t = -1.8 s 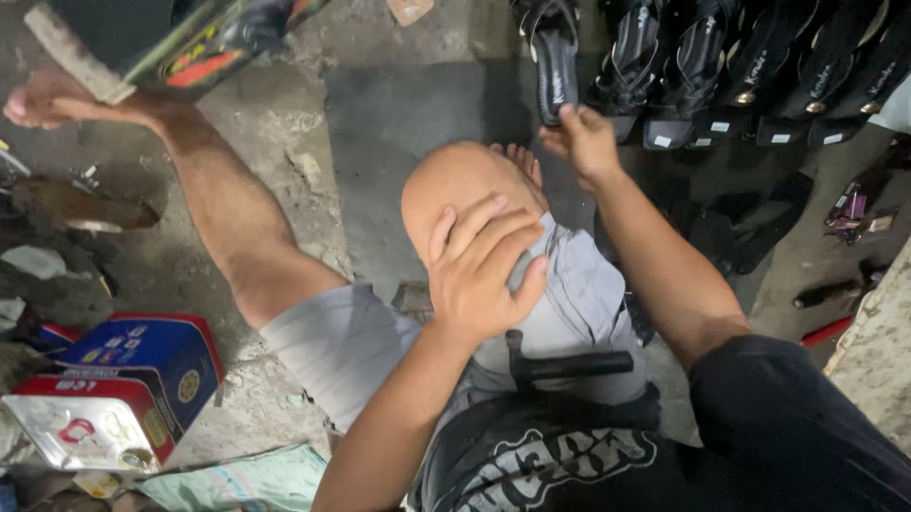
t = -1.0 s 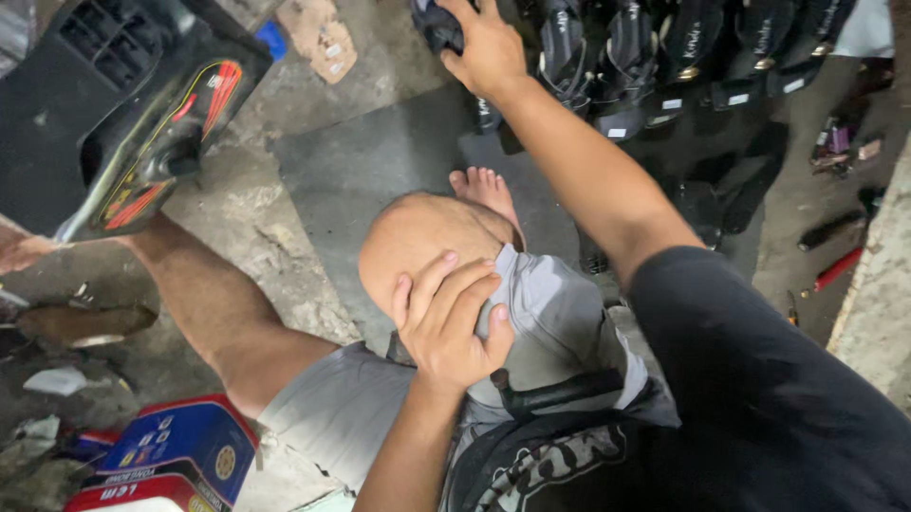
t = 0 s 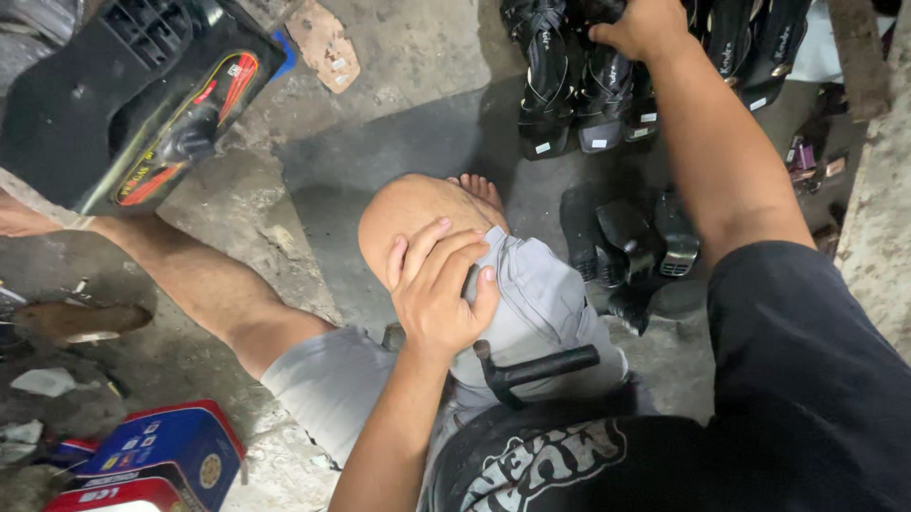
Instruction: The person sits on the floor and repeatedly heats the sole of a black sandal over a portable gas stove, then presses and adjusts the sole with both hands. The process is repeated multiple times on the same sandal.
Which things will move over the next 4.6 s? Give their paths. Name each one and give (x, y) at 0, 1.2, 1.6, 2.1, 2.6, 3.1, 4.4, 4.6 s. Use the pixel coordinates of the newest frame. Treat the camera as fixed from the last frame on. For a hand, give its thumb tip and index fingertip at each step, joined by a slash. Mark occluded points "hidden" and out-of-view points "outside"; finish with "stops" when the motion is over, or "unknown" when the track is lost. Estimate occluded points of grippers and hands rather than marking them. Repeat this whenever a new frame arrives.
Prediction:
black strappy sandal: (604, 40) outside stops
black rubber outsole: (97, 82) (97, 82) (97, 82) (97, 82) (97, 82) (31, 37) outside outside
left hand: (487, 262)/(483, 252) outside outside outside (67, 323)/(129, 307) (68, 125)/outside outside outside
right hand: (590, 32)/(615, 1) (536, 185)/(527, 166) (533, 295)/(533, 276) (543, 338)/(538, 314) (383, 276)/(378, 236) (35, 27)/outside outside outside

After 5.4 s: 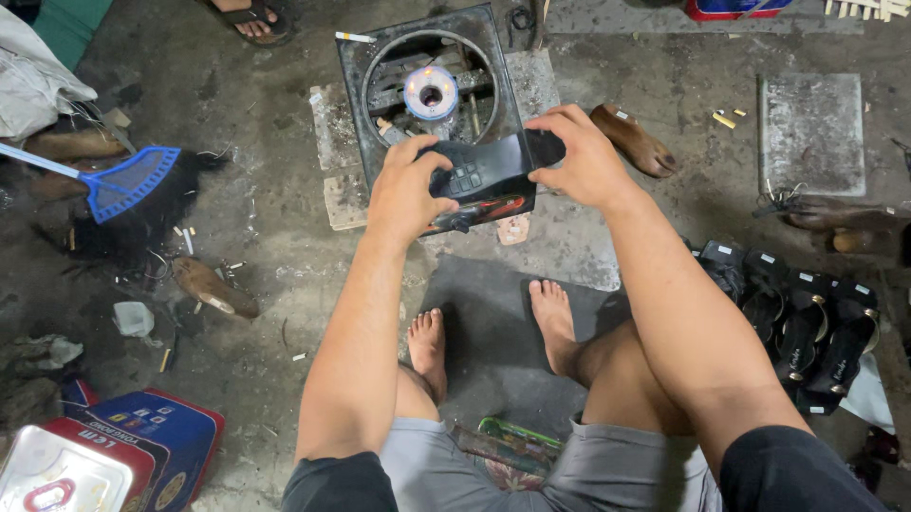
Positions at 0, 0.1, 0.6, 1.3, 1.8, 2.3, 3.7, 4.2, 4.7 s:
black rubber outsole: (491, 162) (489, 155) (418, 114) (622, 378) (654, 376) stops
black sandal upper with tan underside: hidden hidden hidden hidden hidden (700, 200) (461, 80) (504, 113) (583, 256)
left hand: (451, 212)/(444, 169) (449, 203)/(437, 164) (405, 167)/(378, 148) (561, 370)/(560, 368) (598, 363)/(589, 326) (650, 261)/(722, 215) (587, 226)/(554, 201) (542, 173)/(465, 145) (545, 201)/(539, 183)
right hand: (535, 181)/(532, 125) (531, 170)/(537, 106) (529, 145)/(545, 87) outside outside (787, 306)/(771, 290) (470, 82)/(470, 60) (537, 121)/(534, 100) (664, 313)/(650, 311)

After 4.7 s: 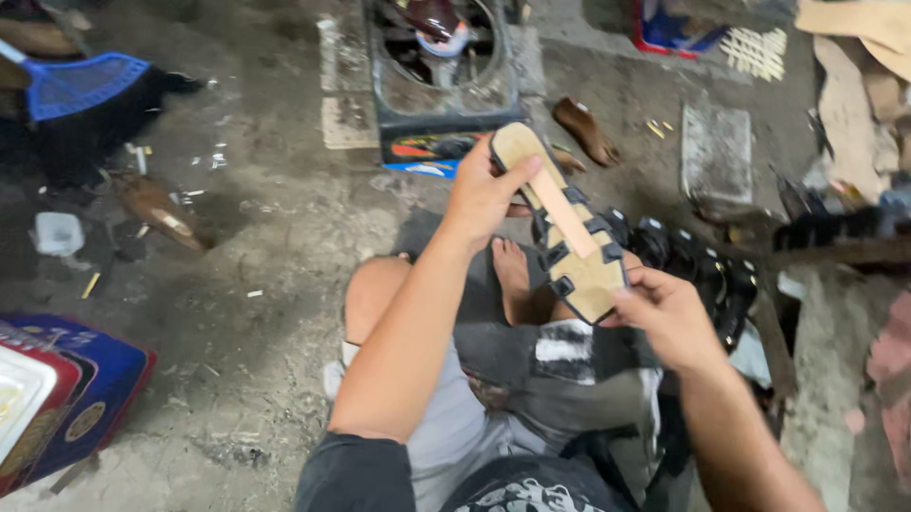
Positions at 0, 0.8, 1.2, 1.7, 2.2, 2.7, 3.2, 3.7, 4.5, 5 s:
black rubber outsole: (595, 356) (718, 343) (642, 397) (574, 402) (569, 400) (573, 411) (544, 367) (606, 392) (596, 377) (586, 363)
black sandal upper with tan underside: (561, 223) (531, 380) (547, 358) (526, 368) (527, 379) (552, 380) (569, 330) (590, 350) (581, 343) (579, 330)
left hand: (536, 163)/(530, 147) (512, 318)/(520, 276) (516, 310)/(531, 280) (485, 329)/(534, 289) (550, 356)/(535, 289) (556, 360)/(551, 312) (479, 323)/(477, 281) (558, 452)/(547, 402) (555, 396)/(549, 358) (557, 349)/(556, 339)
right hand: (623, 284)/(610, 284) (741, 339)/(765, 343) (658, 359)/(643, 315) (576, 359)/(576, 334) (568, 366)/(570, 337) (575, 381)/(568, 337) (602, 435)/(597, 389) (626, 365)/(647, 355) (623, 353)/(633, 334) (596, 344)/(623, 329)

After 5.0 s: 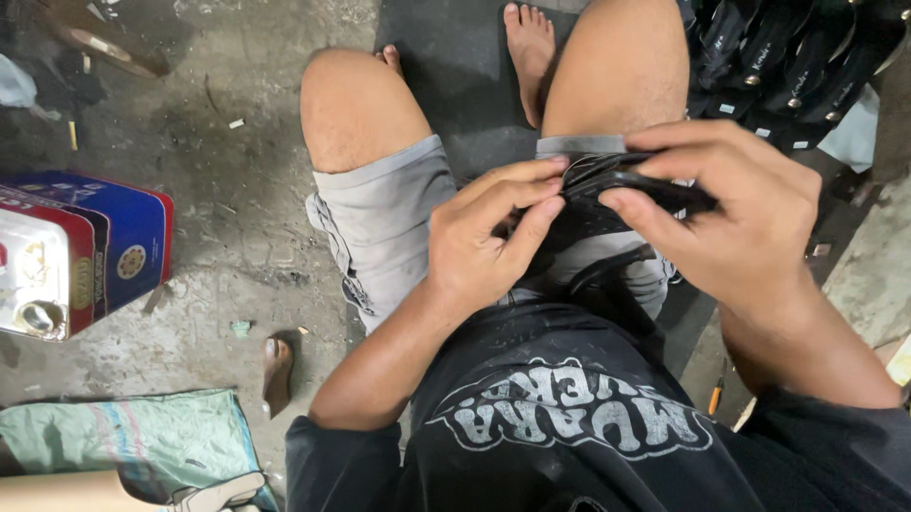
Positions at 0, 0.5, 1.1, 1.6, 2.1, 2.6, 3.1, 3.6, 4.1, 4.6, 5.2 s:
black rubber outsole: (598, 210) (590, 216) (557, 197) (560, 207) (557, 173) (554, 163) (562, 168) (599, 161) (592, 166) (765, 216) (697, 172)
black sandal upper with tan underside: (587, 171) (603, 163) (581, 118) (555, 165) (533, 207) (550, 187) (565, 184) (586, 177) (585, 179) (750, 245) (640, 301)
left hand: (555, 201)/(553, 186) (604, 191)/(613, 149) (539, 137)/(540, 114) (575, 132)/(563, 134) (429, 144)/(416, 120) (599, 190)/(618, 153) (612, 188)/(623, 160) (609, 191)/(599, 160) (586, 183)/(579, 168) (691, 237)/(691, 195) (625, 324)/(604, 261)
right hand: (611, 191)/(654, 165) (624, 172)/(648, 159) (623, 152)/(632, 136) (617, 127)/(608, 126) (626, 200)/(648, 148) (608, 189)/(624, 153) (622, 199)/(635, 158) (661, 187)/(664, 151) (680, 197)/(674, 164) (900, 335)/(902, 236) (667, 330)/(658, 255)

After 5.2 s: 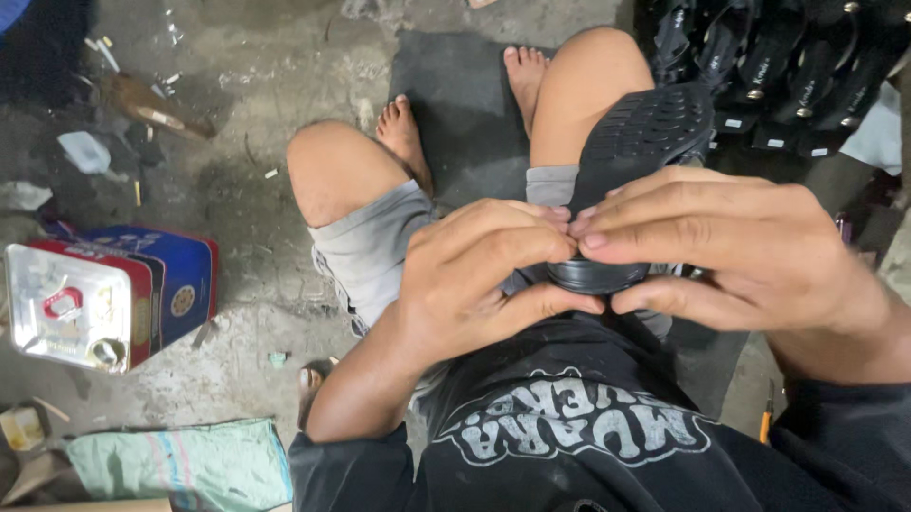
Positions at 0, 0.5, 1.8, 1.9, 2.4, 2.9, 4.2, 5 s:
black rubber outsole: (626, 164) (554, 190) (563, 150) (563, 146) (544, 183) (545, 177) hidden hidden
black sandal upper with tan underside: (591, 280) (548, 214) hidden hidden (569, 197) (558, 204) (502, 140) (498, 217)
left hand: (585, 304)/(554, 245) (525, 234)/(473, 200) (505, 260)/(519, 202) (507, 265)/(527, 212) (536, 239)/(515, 199) (532, 222)/(499, 190) (497, 181)/(465, 140) (455, 178)/(470, 161)
right hand: (617, 305)/(599, 237) (568, 197)/(570, 157) (537, 239)/(559, 206) (542, 237)/(562, 205) (558, 206)/(564, 181) (545, 207)/(551, 190) (542, 190)/(530, 148) (541, 232)/(520, 217)

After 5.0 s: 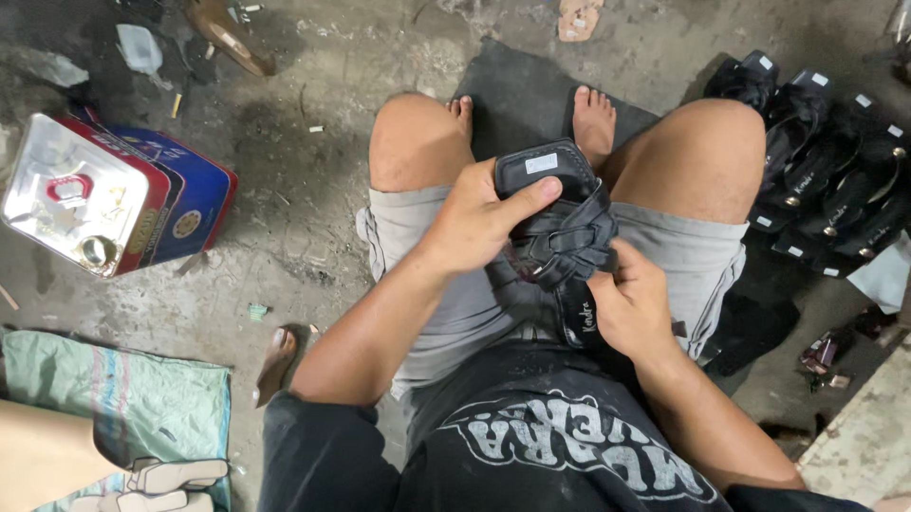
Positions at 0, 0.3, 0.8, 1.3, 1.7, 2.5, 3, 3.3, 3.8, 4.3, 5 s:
black rubber outsole: hidden hidden (542, 264) (552, 278) (557, 274) (554, 270) (554, 268) (550, 270) (552, 260) (553, 271) (570, 253)
black sandal upper with tan underside: (565, 239) (564, 222) (526, 251) (532, 269) (537, 268) (535, 265) (535, 260) (531, 261) (533, 252) (534, 257) (546, 245)
black-handled hammer: hidden hidden (640, 344) (685, 345) (633, 336) (636, 317) (631, 297) (625, 299) (641, 267) (645, 252) (663, 279)
left hand: (552, 189)/(564, 178) (547, 189)/(517, 126) (554, 305)/(525, 170) (537, 337)/(546, 190) (543, 335)/(541, 195) (540, 316)/(547, 206) (542, 302)/(549, 201) (539, 286)/(540, 210) (543, 284)/(541, 177) (550, 277)/(542, 192) (568, 283)/(568, 204)
right hand: (594, 267)/(577, 247) (580, 262)/(580, 237) (635, 367)/(628, 323) (644, 354)/(648, 331) (587, 348)/(590, 334) (588, 328)/(589, 314) (574, 306)/(575, 291) (587, 307)/(593, 295) (593, 295)/(588, 280) (593, 283)/(591, 268) (604, 294)/(604, 276)

